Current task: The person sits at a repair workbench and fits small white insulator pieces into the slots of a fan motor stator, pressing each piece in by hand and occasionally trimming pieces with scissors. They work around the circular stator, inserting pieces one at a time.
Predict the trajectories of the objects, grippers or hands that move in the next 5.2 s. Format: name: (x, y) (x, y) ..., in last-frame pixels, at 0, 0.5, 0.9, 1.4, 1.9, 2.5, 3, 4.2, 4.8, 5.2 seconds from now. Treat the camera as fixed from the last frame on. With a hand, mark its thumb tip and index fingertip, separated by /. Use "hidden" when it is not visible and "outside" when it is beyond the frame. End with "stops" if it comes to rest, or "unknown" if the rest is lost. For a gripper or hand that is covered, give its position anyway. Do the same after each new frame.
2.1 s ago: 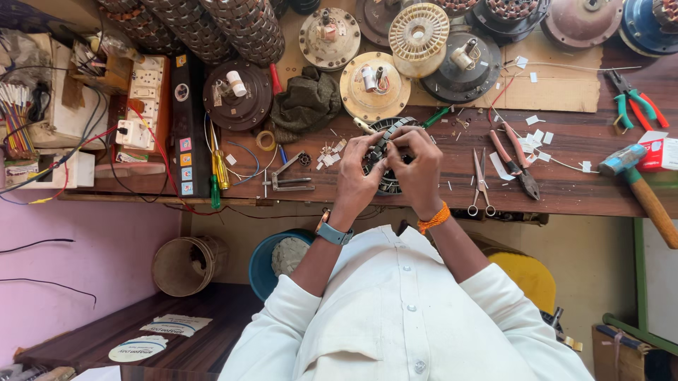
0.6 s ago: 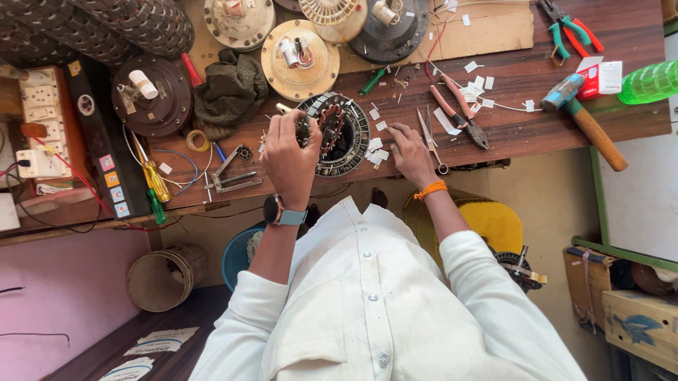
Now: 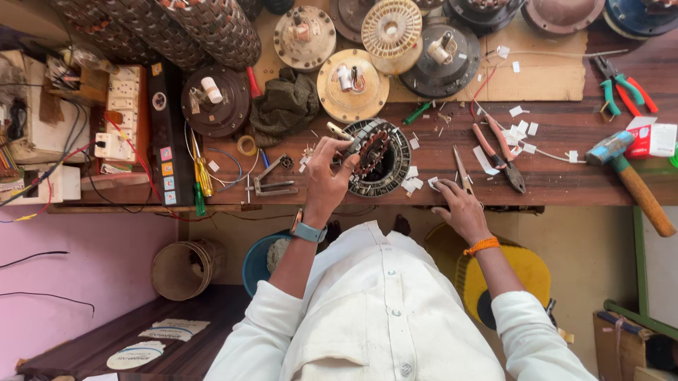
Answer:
small white insulator piece: (433, 182) (438, 204) (425, 191) (420, 193) (406, 190) (412, 187) (410, 183) (417, 187) (431, 186) (414, 179)
left hand: (359, 153)/(350, 142) (361, 145)/(351, 143) (371, 139)/(363, 125) (396, 187)/(396, 172) (404, 197)/(402, 190) (409, 181)/(413, 174) (402, 186)/(403, 180) (411, 186)/(415, 177) (424, 186)/(428, 180) (417, 182)/(419, 164)
right hand: (426, 204)/(428, 171) (431, 197)/(432, 191) (422, 182)/(419, 170) (416, 183)/(414, 178) (403, 190)/(408, 182) (414, 177)/(410, 175) (408, 185)/(410, 180) (424, 177)/(427, 173) (448, 175)/(450, 171) (504, 164)/(498, 160)

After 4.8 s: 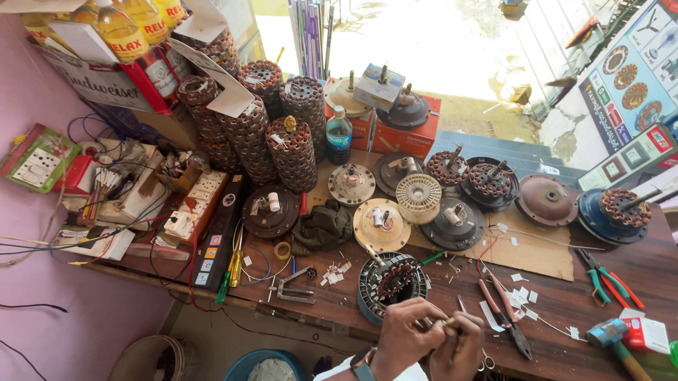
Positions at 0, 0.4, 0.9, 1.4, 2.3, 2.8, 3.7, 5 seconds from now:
small white insulator piece: (442, 324) (428, 310) (434, 311) (424, 319) (412, 318) (415, 328) (414, 310) (414, 316)
left hand: (436, 321)/(440, 316) (431, 314)/(434, 298) (432, 317)/(432, 304) (418, 304)/(417, 305) (405, 316)/(403, 316) (408, 327)/(411, 325) (407, 309)/(406, 306) (414, 318)/(411, 310)
right hand: (457, 317)/(459, 313) (508, 317)/(502, 311) (440, 318)/(442, 304) (436, 324)/(435, 314) (416, 325)/(421, 310) (422, 333)/(424, 327) (417, 313)/(419, 306) (425, 318)/(421, 319)

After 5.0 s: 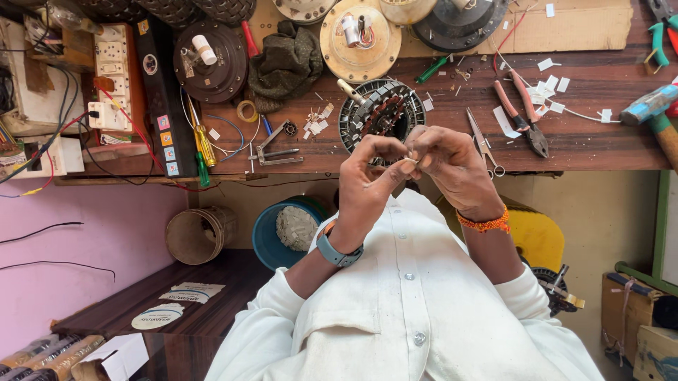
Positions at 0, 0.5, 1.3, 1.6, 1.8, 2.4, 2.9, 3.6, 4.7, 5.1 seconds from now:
small white insulator piece: (410, 160) (393, 174) (389, 149) (403, 150) (406, 169) (417, 152) (418, 149) hidden hidden (425, 160)
left hand: (410, 163)/(406, 154) (398, 177)/(391, 164) (380, 148)/(382, 143) (391, 160)/(392, 150) (401, 176)/(399, 165) (435, 290)/(436, 295) (424, 288)/(419, 290) (363, 296)/(361, 287) (347, 253)/(327, 253) (416, 199)/(422, 183)
right hand: (423, 160)/(419, 160) (400, 174)/(393, 169) (416, 150)/(396, 143) (404, 154)/(403, 152) (408, 168)/(410, 167) (428, 161)/(413, 164) (432, 158)/(414, 162) (459, 146)/(444, 144) (493, 154)/(471, 148) (422, 178)/(428, 163)

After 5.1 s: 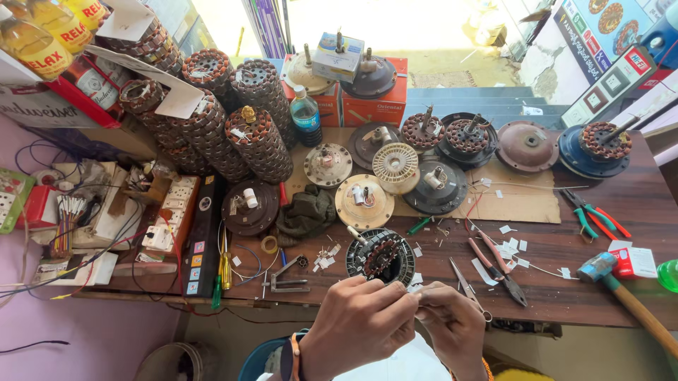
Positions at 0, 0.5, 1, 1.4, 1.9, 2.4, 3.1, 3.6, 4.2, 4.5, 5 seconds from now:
steel scissors: (467, 289) (467, 289) (467, 289) (467, 289) (467, 289) (467, 289) (467, 289) (473, 302) (382, 301) stops
small white insulator piece: (414, 289) hidden hidden hidden (381, 296) (380, 307) (364, 301) (357, 292) (366, 269) (366, 275) (371, 272)
left hand: (408, 317)/(411, 301) (399, 346)/(384, 329) (405, 376)/(385, 338) (373, 367)/(374, 337) (383, 296)/(377, 289) (385, 311)/(377, 298) (365, 302)/(368, 299) (350, 289)/(352, 282) (357, 262)/(359, 265) (359, 267)/(359, 272) (364, 264)/(364, 268)
right hand: (414, 309)/(418, 295) outside/(492, 371) outside outside/(553, 359) (386, 302)/(390, 292) (381, 315)/(390, 307) (446, 302)/(451, 300) (471, 320)/(487, 296) (393, 367)/(367, 336) (394, 376)/(370, 348) (393, 370)/(372, 341)

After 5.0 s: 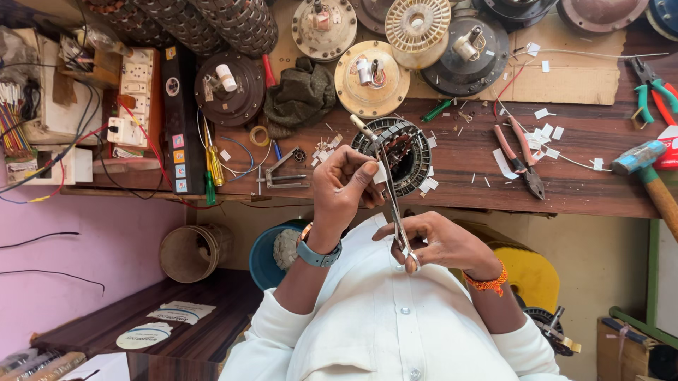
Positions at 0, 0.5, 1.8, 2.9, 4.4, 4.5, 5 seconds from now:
steel scissors: (394, 210) (396, 205) (400, 204) (408, 203) (414, 202) (419, 202) (490, 161)
small white insulator piece: (379, 173) (379, 165) (386, 161) (392, 163) (395, 170) (395, 170) (406, 185)
left hand: (371, 164)/(371, 168) (372, 156)/(370, 162) (379, 150)/(377, 157) (388, 152)/(385, 157) (391, 160)/(390, 165) (389, 160)/(388, 165) (399, 188)/(398, 169)
right hand: (399, 271)/(378, 240) (403, 261)/(381, 237) (404, 261)/(380, 235) (412, 256)/(391, 235) (428, 254)/(419, 249) (430, 253)/(424, 248) (430, 194)/(431, 165)

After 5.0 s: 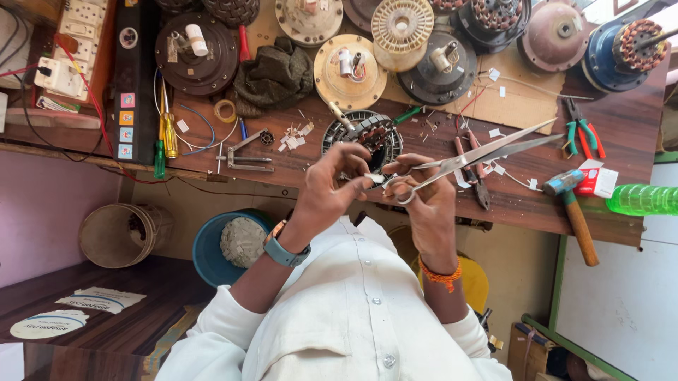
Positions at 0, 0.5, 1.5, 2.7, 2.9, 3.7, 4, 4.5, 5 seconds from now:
steel scissors: (458, 162) (436, 186) (434, 158) stops
small white insulator piece: (376, 178) (349, 184) (385, 166) (367, 161) (373, 177) (367, 199) (358, 148) (364, 142) hidden
left hand: (369, 180)/(371, 161) (345, 179)/(351, 173) (386, 164)/(388, 159) (373, 171)/(373, 156) (377, 204)/(378, 190) (365, 204)/(362, 203) (346, 161)/(342, 135) (350, 156)/(362, 126) (368, 149)/(365, 121)
right hand: (399, 188)/(401, 162) (427, 202)/(437, 202) (405, 169)/(400, 159) (375, 165)/(376, 161) (373, 177)/(375, 178) (370, 203)/(370, 202) (362, 155)/(365, 154) (367, 143)/(370, 144) (381, 156)/(387, 144)

